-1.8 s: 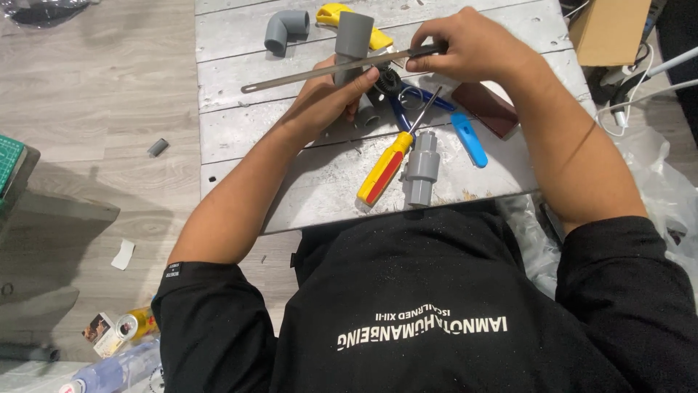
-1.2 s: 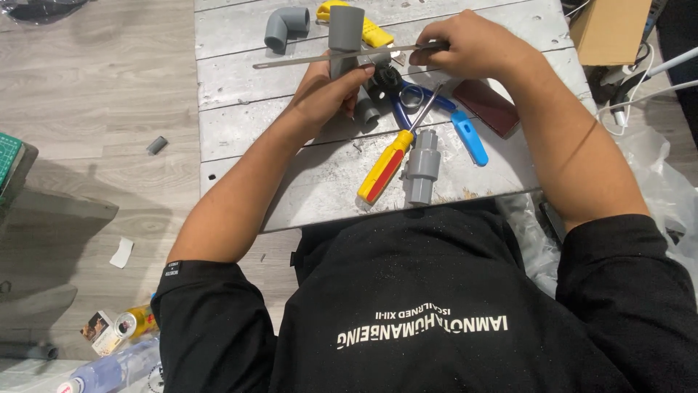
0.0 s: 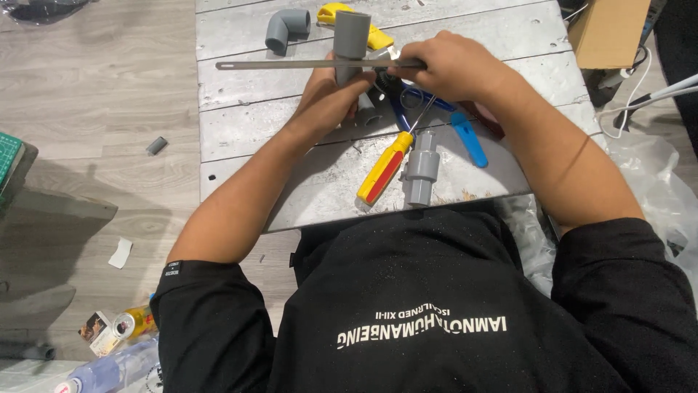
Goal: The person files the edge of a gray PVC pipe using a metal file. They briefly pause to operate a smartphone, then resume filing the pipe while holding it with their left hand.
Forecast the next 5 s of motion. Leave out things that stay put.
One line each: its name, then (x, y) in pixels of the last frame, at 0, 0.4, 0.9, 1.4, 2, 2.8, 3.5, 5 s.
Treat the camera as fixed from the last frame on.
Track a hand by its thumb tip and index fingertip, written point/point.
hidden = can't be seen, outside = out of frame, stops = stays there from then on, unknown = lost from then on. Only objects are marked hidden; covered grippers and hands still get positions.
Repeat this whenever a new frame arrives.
gray PVC reducer pipe: (350, 48) (320, 27) (354, 49) (347, 45) (344, 39) (350, 44) (325, 25) (359, 42)
long metal file blade with black handle: (322, 64) (347, 38) (322, 73) (318, 67) (329, 60) (309, 72) (324, 35) (306, 73)
left hand: (371, 76)/(362, 59) (348, 51)/(341, 56) (375, 80)/(371, 66) (372, 76)/(371, 59) (367, 75)/(372, 72) (365, 72)/(363, 51) (351, 52)/(352, 51) (362, 65)/(369, 59)
right hand: (395, 70)/(408, 70) (416, 45)/(430, 49) (415, 66)/(409, 62) (415, 66)/(403, 61) (422, 56)/(413, 54) (397, 55)/(401, 56) (414, 27)/(422, 41) (400, 70)/(400, 50)

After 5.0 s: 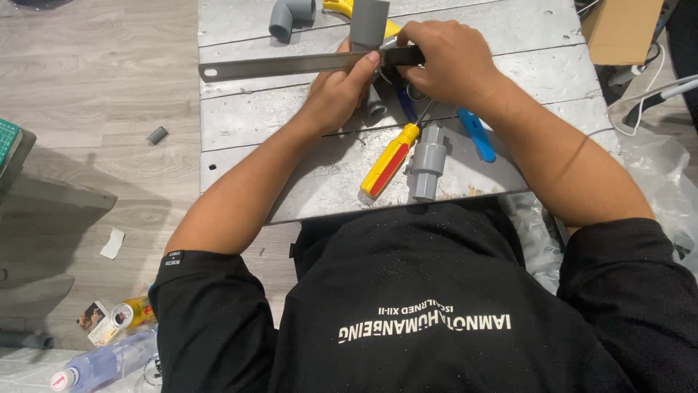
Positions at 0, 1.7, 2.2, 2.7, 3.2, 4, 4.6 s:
gray PVC reducer pipe: (368, 33) (360, 30) (361, 31) (361, 30) (350, 20) (328, 16) (339, 16)
long metal file blade with black handle: (312, 64) (330, 58) (329, 57) (327, 58) (310, 56) (296, 29) (276, 26)
left hand: (369, 57)/(376, 51) (367, 49)/(366, 68) (370, 50)/(369, 69) (369, 50)/(367, 69) (356, 40)/(364, 57) (353, 57)/(347, 44) (361, 60)/(358, 33)

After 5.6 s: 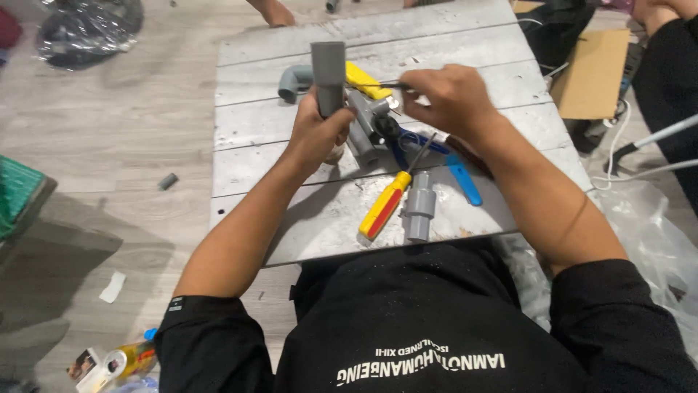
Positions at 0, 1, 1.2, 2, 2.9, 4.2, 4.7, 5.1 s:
gray PVC reducer pipe: (329, 80) (316, 74) (331, 78) (336, 77) (342, 76) (335, 73) (330, 69) (336, 73)
long metal file blade with black handle: (354, 85) (342, 89) (340, 96) (364, 88) (353, 89) (351, 83) (350, 77) (353, 83)
left hand: (350, 115)/(345, 95) (347, 110)/(335, 76) (355, 117)/(345, 78) (361, 111)/(355, 83) (360, 114)/(356, 85) (359, 114)/(353, 123) (350, 104)/(348, 116) (356, 113)/(355, 114)
right hand: (411, 87)/(402, 84) (411, 71)/(424, 82) (411, 66)/(423, 83) (436, 40)/(448, 61) (426, 56)/(432, 73) (420, 53)/(433, 69) stops

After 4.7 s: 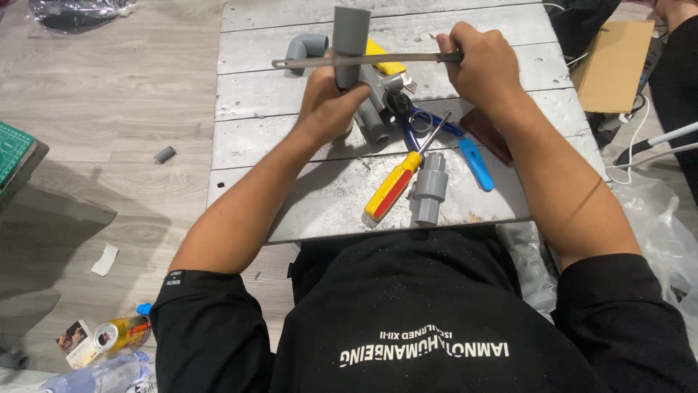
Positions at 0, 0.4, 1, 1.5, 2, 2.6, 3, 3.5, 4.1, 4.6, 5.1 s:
gray PVC reducer pipe: (349, 48) (356, 53) (362, 54) (351, 53) (351, 54) (329, 38) (318, 38) (338, 50) (329, 41) (321, 35) (363, 58)
long metal file blade with black handle: (368, 60) (371, 66) (377, 67) (398, 59) (501, 25) (517, 29) (521, 32) (455, 37) (350, 44) (348, 50) (352, 72)
left hand: (367, 87)/(365, 100) (374, 97)/(373, 97) (378, 93)/(375, 64) (367, 91)/(370, 80) (366, 90)/(364, 69) (351, 70)/(344, 52) (340, 58)/(334, 44) (360, 64)/(348, 44) (353, 63)/(344, 52) (346, 68)/(344, 70) (374, 96)/(380, 75)
right hand: (443, 35)/(455, 49) (442, 36)/(455, 52) (447, 36)/(458, 53) (477, 56)/(465, 48) (530, 41)/(528, 26) (539, 55)/(545, 35) (546, 58)/(552, 41) (478, 49)/(484, 41) (425, 67)/(438, 67) (428, 66)/(444, 65) (426, 79)/(439, 75)

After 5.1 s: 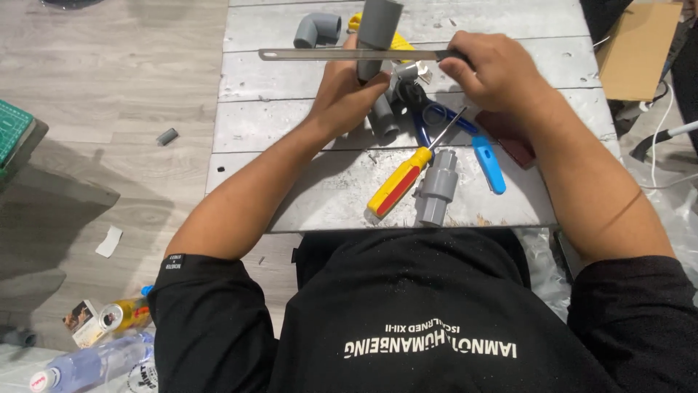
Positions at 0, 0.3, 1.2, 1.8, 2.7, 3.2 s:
gray PVC reducer pipe: (375, 39) (341, 25) (377, 47) (383, 53) (379, 47) (378, 44)
long metal file blade with black handle: (363, 55) (387, 21) (370, 58) (373, 65) (371, 60) (366, 70)
left hand: (386, 80)/(393, 57) (364, 51)/(357, 35) (395, 79)/(387, 51) (392, 85)/(386, 59) (392, 82)/(389, 51) (395, 84)/(391, 55)
right hand: (442, 63)/(455, 58) (467, 35)/(481, 50) (446, 56)/(456, 58) (444, 59)/(458, 62) (445, 59)/(457, 57) (440, 67)/(460, 61)

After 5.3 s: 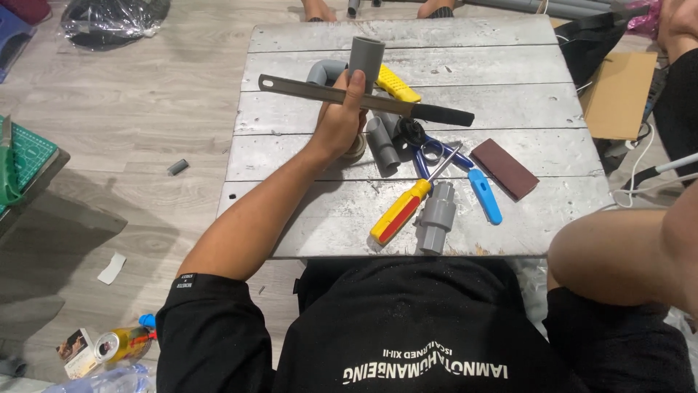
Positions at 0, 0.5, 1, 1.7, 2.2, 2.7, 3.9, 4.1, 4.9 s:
gray PVC reducer pipe: (365, 68) (367, 68) (367, 66) (357, 56) (350, 60) (348, 58) (359, 68) (381, 86) (394, 98)
long metal file blade with black handle: (366, 100) (366, 102) (366, 102) (353, 88) (367, 67) (377, 80) (360, 79) (353, 102) (353, 124)
left hand: (357, 75)/(367, 92) (360, 75)/(371, 91) (358, 75)/(373, 83) (349, 64)/(367, 76) (384, 96)/(367, 74) (369, 95)/(358, 70) (377, 100)/(373, 89) (380, 116)/(383, 89) (382, 128)/(385, 99)

